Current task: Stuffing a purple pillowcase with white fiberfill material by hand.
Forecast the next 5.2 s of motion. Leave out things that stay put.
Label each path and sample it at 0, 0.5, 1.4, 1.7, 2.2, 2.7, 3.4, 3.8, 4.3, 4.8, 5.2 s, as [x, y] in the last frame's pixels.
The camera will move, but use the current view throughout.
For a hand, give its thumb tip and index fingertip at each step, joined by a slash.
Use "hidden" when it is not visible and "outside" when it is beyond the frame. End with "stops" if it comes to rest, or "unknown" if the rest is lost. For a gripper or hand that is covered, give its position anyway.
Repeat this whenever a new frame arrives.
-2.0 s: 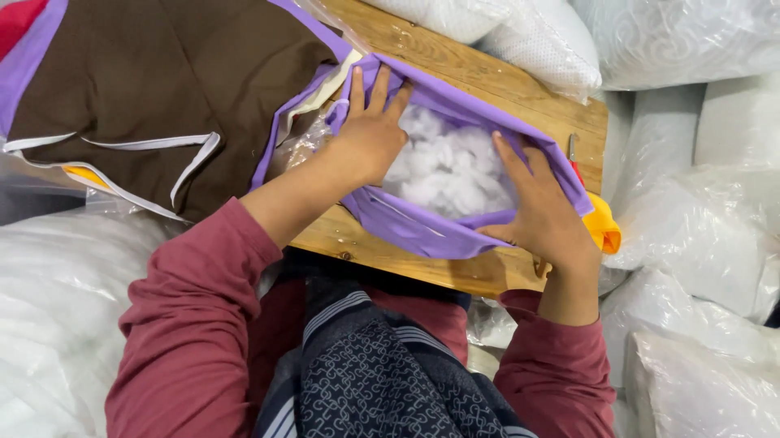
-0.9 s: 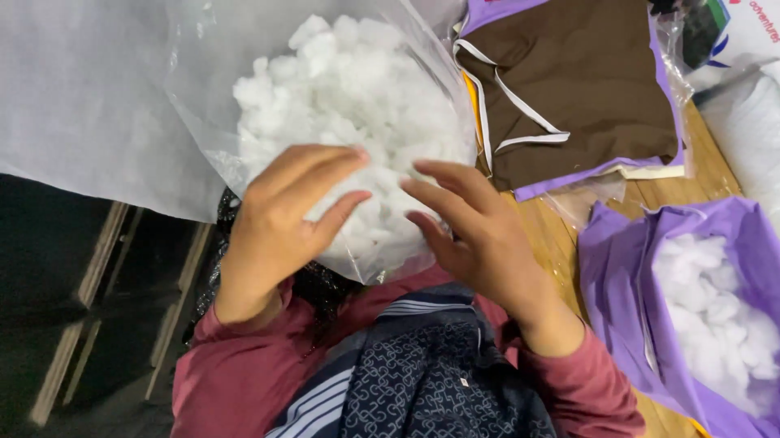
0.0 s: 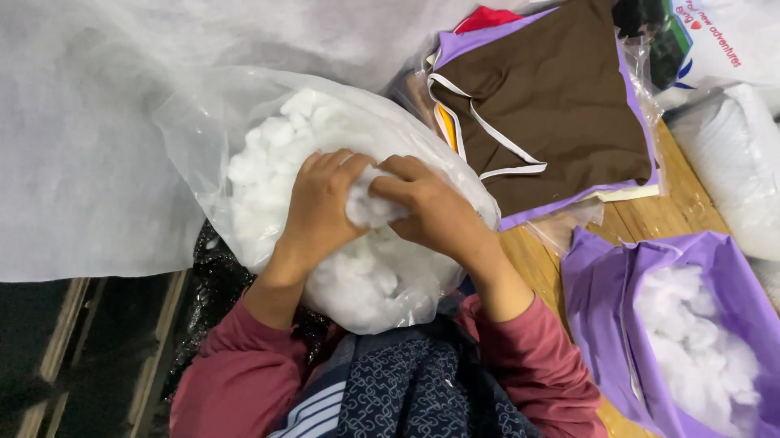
purple pillowcase: [680, 335] [680, 335] [680, 335] [680, 335] [680, 335] [680, 335] [680, 344] [756, 323] [769, 341] outside outside
clump of white fiberfill: [372, 197] [411, 174] [443, 204] [652, 234] [643, 308] [714, 351] outside outside outside outside outside
left hand: [380, 218]/[379, 169] [340, 200]/[341, 197] [388, 278]/[390, 209] [323, 166]/[351, 118] [436, 333]/[413, 276] [690, 398]/[702, 314] outside outside outside outside outside
right hand: [399, 223]/[370, 194] [437, 206]/[458, 200] [468, 255]/[489, 224] [495, 310]/[500, 258] [624, 427]/[635, 364] [665, 403]/[654, 376] [773, 335]/outside outside outside outside outside

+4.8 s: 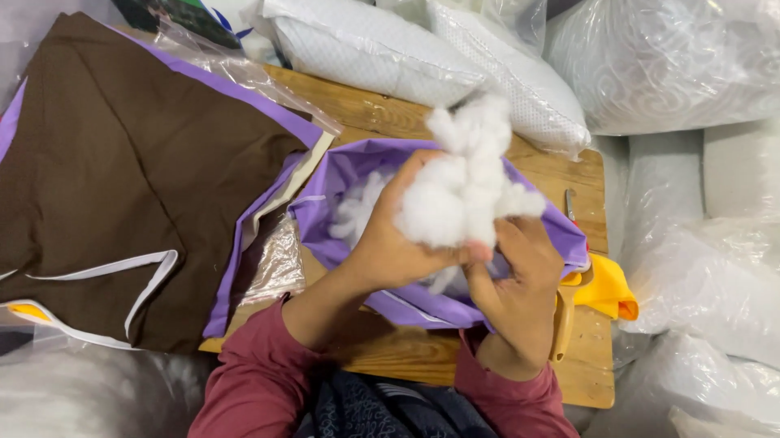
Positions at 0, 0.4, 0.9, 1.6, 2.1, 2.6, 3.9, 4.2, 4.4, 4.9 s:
purple pillowcase: [433, 255] [433, 255] [443, 232] [425, 230] stops
clump of white fiberfill: [463, 183] [348, 173] [419, 217] [442, 245] [336, 197] [397, 236] [348, 201] [369, 202] [383, 198] [462, 249]
left hand: [474, 254]/[455, 167] [375, 195]/[351, 152] [381, 236]/[414, 203] [411, 255]/[451, 225] [329, 214]/[353, 175] [368, 230]/[392, 206] [387, 195]/[373, 169] [410, 213]/[393, 162] [419, 207]/[408, 150] [468, 285]/[485, 230]
right hand: [468, 249]/[477, 228] [520, 259]/[509, 257] [517, 265]/[516, 273] [477, 264]/[473, 227] [523, 243]/[518, 221] [437, 228]/[430, 208] [442, 274]/[442, 252] [418, 280]/[411, 248] [467, 260]/[455, 249] [488, 261]/[484, 263]

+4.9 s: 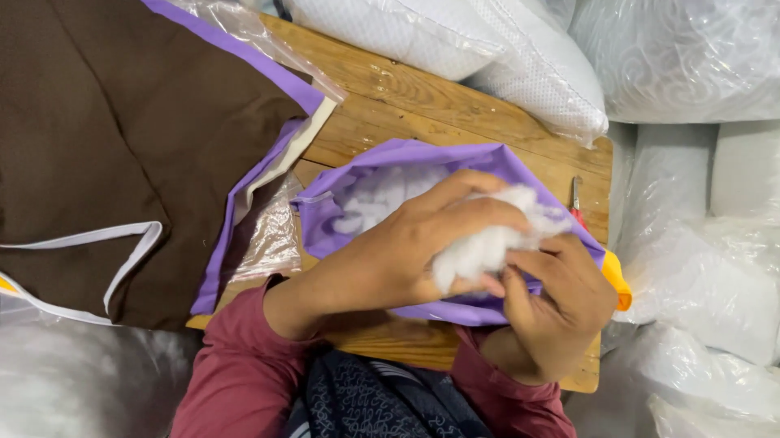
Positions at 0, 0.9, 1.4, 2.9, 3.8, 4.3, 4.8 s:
purple pillowcase: [441, 231] [441, 249] [439, 244] [435, 242] [431, 247] [417, 232] [437, 229]
clump of white fiberfill: [487, 241] [433, 202] [396, 219] [484, 268] [316, 226] [326, 189] [347, 179]
left hand: [495, 283]/[522, 225] [404, 202]/[425, 205] [362, 209]/[385, 210] [473, 283]/[530, 232] [315, 216]/[311, 217] [332, 180]/[350, 146] [314, 176]/[359, 128]
right hand: [511, 253]/[506, 255] [434, 332]/[417, 309] [426, 283]/[417, 263] [495, 277]/[500, 269] [372, 253]/[372, 250] [374, 269]/[372, 253] [507, 209]/[504, 175]

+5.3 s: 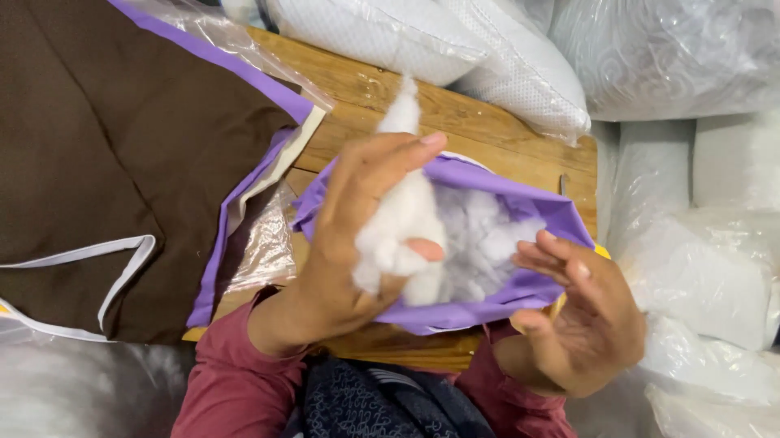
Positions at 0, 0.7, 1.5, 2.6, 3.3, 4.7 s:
purple pillowcase: [453, 243] [453, 243] [453, 243] [440, 240] [413, 231] [438, 240]
clump of white fiberfill: [402, 225] [448, 231] [474, 252] [436, 237] hidden hidden
left hand: [433, 252]/[432, 150] [376, 240]/[430, 225] [445, 264]/[481, 238] [411, 225]/[441, 214] [486, 273]/[505, 246] [361, 175]/[378, 131]
right hand: [510, 308]/[565, 259] [584, 267]/[588, 266] [500, 264]/[488, 246] [509, 211]/[515, 216] [537, 228]/[540, 237] [482, 326]/[447, 296]

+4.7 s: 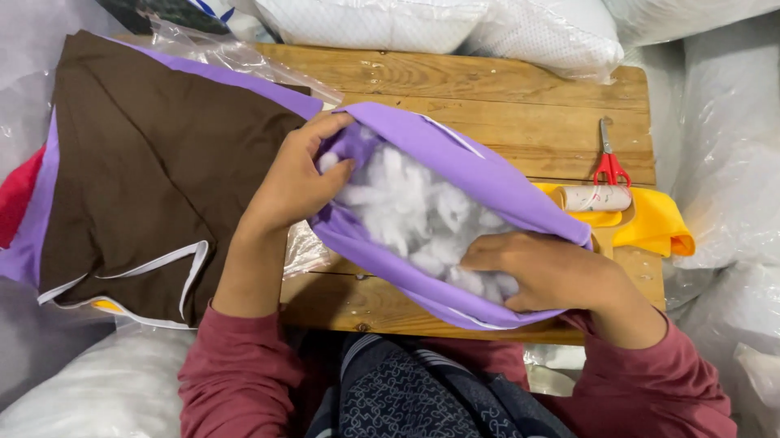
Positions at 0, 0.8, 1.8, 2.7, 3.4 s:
purple pillowcase: [439, 219] [450, 236] [458, 241] [444, 254] [452, 254]
left hand: [356, 168]/[365, 124] [276, 247]/[288, 216] [211, 223]/[221, 220] [414, 267]/[417, 279] [387, 182]/[409, 161]
right hand: [505, 299]/[465, 273] [619, 254]/[610, 236] [723, 219]/[725, 216] [662, 258]/[630, 251] [473, 295]/[467, 285]

